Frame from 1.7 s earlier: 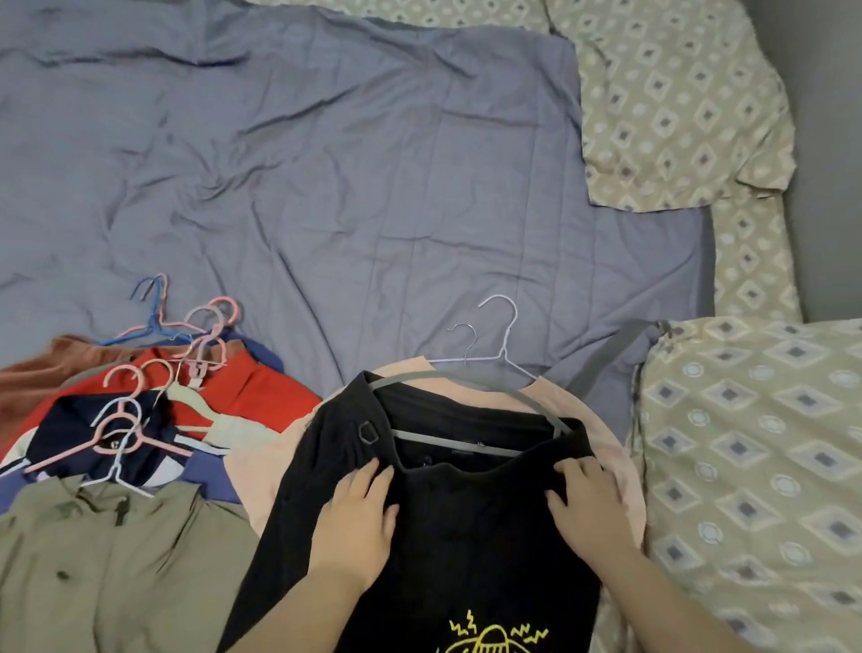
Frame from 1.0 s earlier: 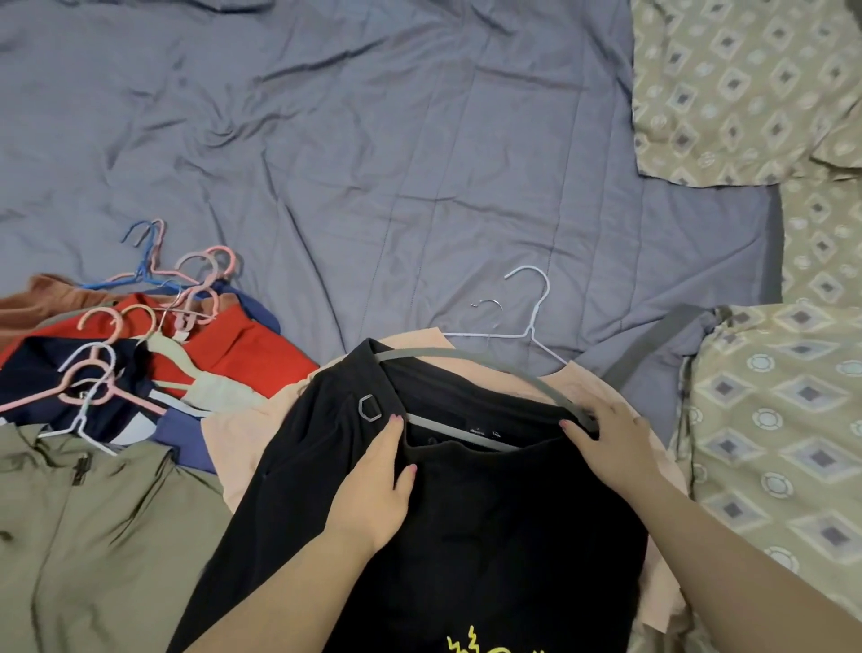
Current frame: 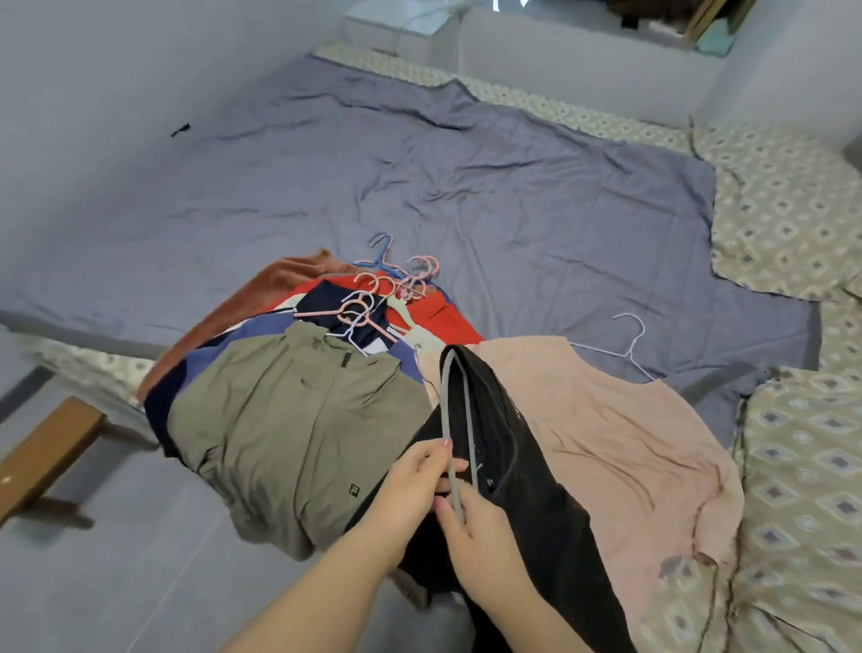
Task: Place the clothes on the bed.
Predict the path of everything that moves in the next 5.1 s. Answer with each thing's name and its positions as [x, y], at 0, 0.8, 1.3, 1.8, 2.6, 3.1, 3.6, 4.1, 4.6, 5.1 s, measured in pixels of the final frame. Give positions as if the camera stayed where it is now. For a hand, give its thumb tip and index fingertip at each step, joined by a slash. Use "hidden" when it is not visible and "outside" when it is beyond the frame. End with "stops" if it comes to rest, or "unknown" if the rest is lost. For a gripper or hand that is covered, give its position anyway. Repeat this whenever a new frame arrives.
black garment with yellow print on grey hanger: [519, 505] [134, 594] outside [190, 524] [244, 469] [223, 520] [147, 637] outside hidden hidden
olive jacket on white hanger: [296, 431] [296, 431] [296, 431] [296, 431] [336, 424] [314, 438] [282, 487] [200, 576] outside hidden
left hand: [447, 439]/[459, 447] [6, 640]/[37, 649] outside [151, 506]/[169, 520] [218, 444]/[231, 446] [172, 507]/[188, 505] [87, 637]/[109, 629] outside unknown
right hand: [436, 497]/[429, 497] [176, 595]/[164, 606] [174, 541]/[176, 546] [333, 396]/[337, 390] [352, 366]/[366, 365] [340, 361]/[353, 372] [307, 397]/[317, 418] [140, 501]/[167, 533] outside unknown

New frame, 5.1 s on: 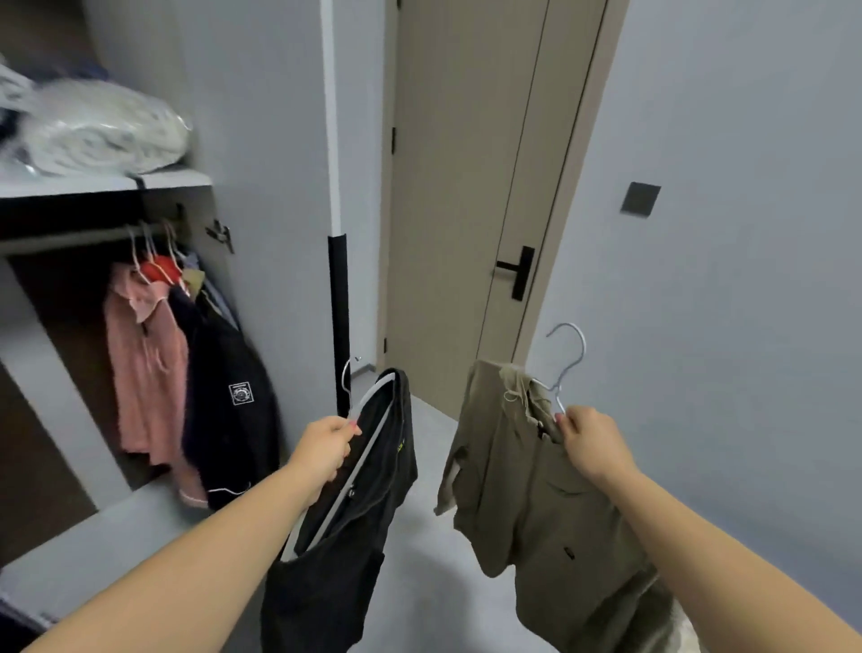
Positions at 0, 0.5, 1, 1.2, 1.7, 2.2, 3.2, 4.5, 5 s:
black garment with yellow print on grey hanger: [343, 525] [185, 533] outside outside outside outside outside outside outside
olive jacket on white hanger: [552, 518] [387, 469] [252, 421] [214, 424] [159, 387] [147, 380] [183, 403] [188, 409] [181, 424]
left hand: [352, 422]/[360, 436] [151, 433]/[166, 428] outside outside outside outside outside outside [14, 330]/[13, 331]
right hand: [561, 415]/[575, 440] [388, 376]/[398, 399] [246, 334]/[251, 347] [176, 327]/[182, 338] [98, 284]/[103, 293] [90, 269]/[98, 278] [104, 292]/[110, 297] [99, 287]/[108, 288] [160, 287]/[175, 285]

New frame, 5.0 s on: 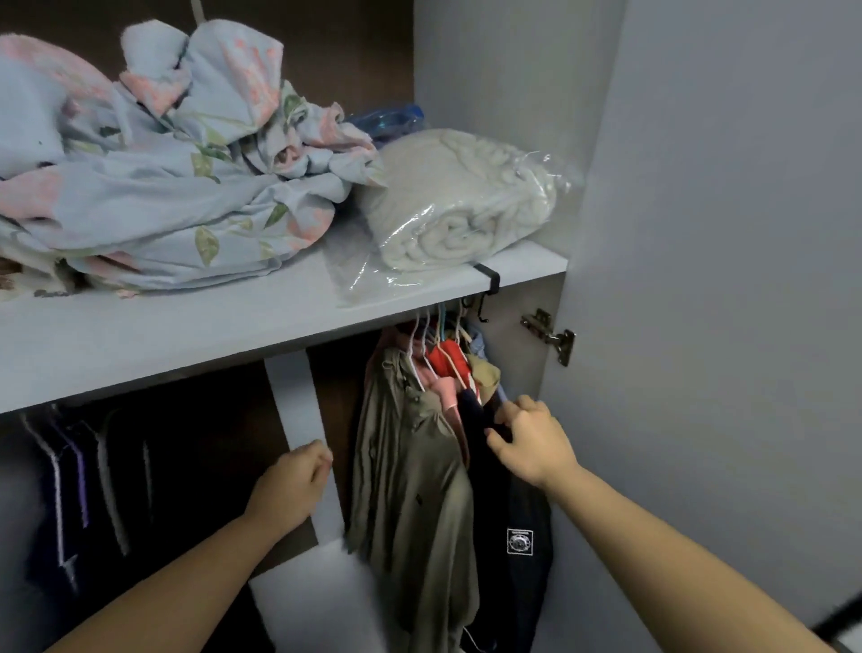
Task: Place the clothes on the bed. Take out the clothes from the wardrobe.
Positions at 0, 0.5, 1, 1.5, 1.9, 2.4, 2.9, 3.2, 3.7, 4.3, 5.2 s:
left hand: [324, 463]/[327, 473] [557, 642]/[554, 647] outside unknown
right hand: [488, 427]/[498, 417] [698, 650]/[702, 642] outside unknown

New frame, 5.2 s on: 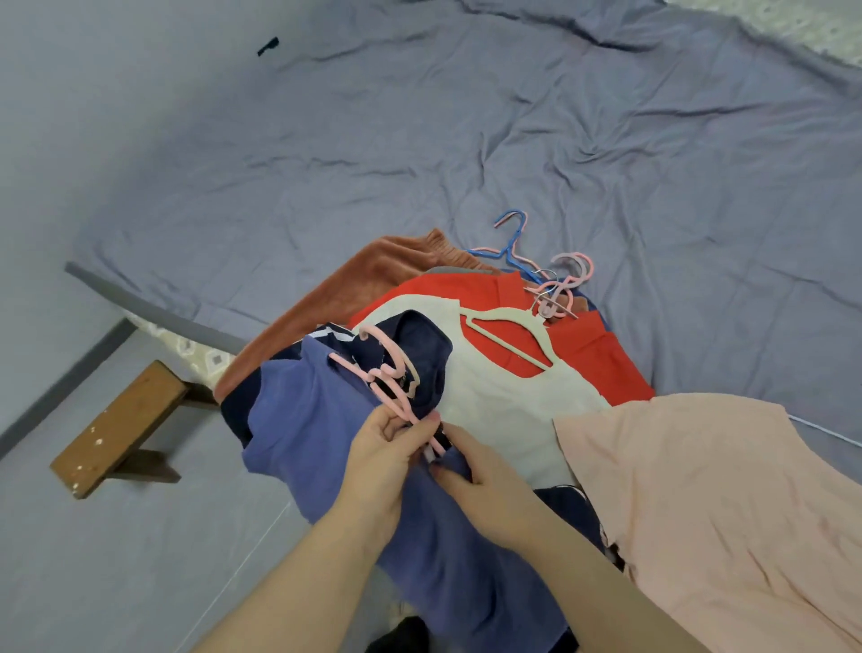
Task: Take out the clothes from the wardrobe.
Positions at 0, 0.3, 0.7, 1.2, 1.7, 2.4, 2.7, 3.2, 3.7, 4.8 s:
blue top on pink hanger: [391, 498] [384, 553] outside hidden hidden hidden hidden hidden hidden hidden
navy jacket with white stripes on hanger: [411, 364] [363, 411] outside hidden hidden hidden hidden hidden hidden hidden
left hand: [437, 418]/[432, 411] [399, 476]/[391, 475] outside unknown
right hand: [431, 459]/[415, 427] [401, 564]/[397, 561] unknown

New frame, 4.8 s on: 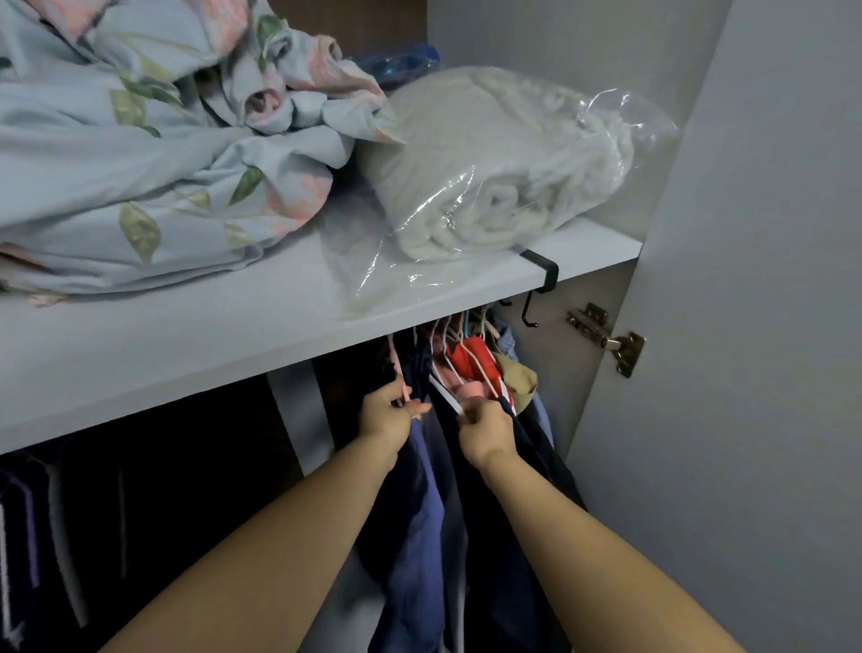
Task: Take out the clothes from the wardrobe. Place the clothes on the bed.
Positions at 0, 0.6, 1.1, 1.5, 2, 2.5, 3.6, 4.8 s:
blue top on pink hanger: [407, 525] [405, 493] [374, 462] stops
navy jacket with white stripes on hanger: [478, 539] [469, 528] [420, 482] stops
left hand: [421, 410]/[400, 382] [434, 434]/[429, 418] [618, 593]/[633, 596] outside unknown
right hand: [468, 421]/[459, 412] [506, 438]/[488, 440] [724, 621]/[728, 648] outside unknown

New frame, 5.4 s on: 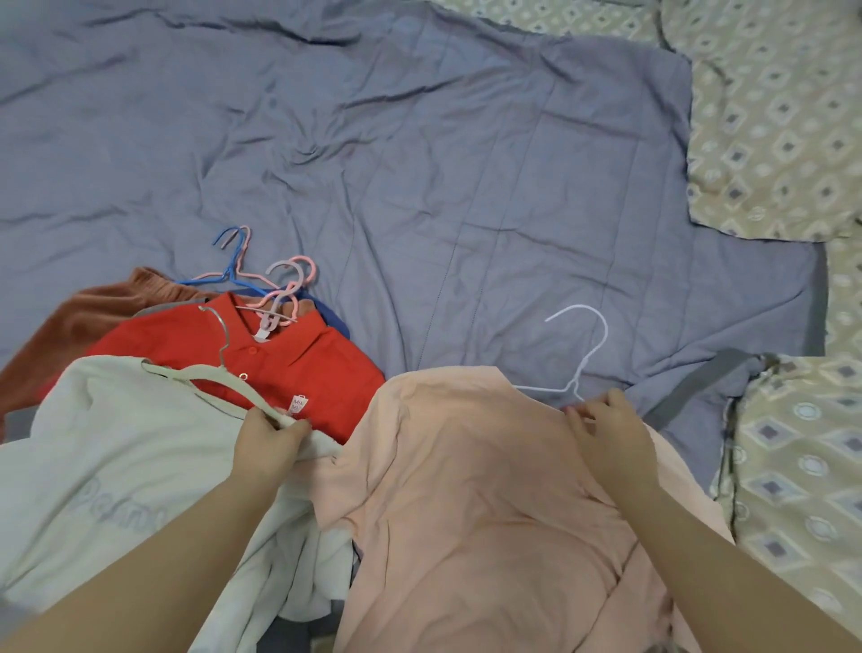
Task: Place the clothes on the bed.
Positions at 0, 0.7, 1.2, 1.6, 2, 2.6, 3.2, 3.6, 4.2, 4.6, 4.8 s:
white sweatshirt on cream hanger: [148, 498] [20, 604] outside hidden hidden hidden hidden hidden hidden hidden hidden
pale pink T-shirt on white hanger: [505, 525] outside outside hidden hidden hidden hidden hidden hidden hidden hidden
left hand: [303, 424]/[291, 425] outside unknown
right hand: [573, 413]/[577, 421] [557, 542]/[632, 602] unknown

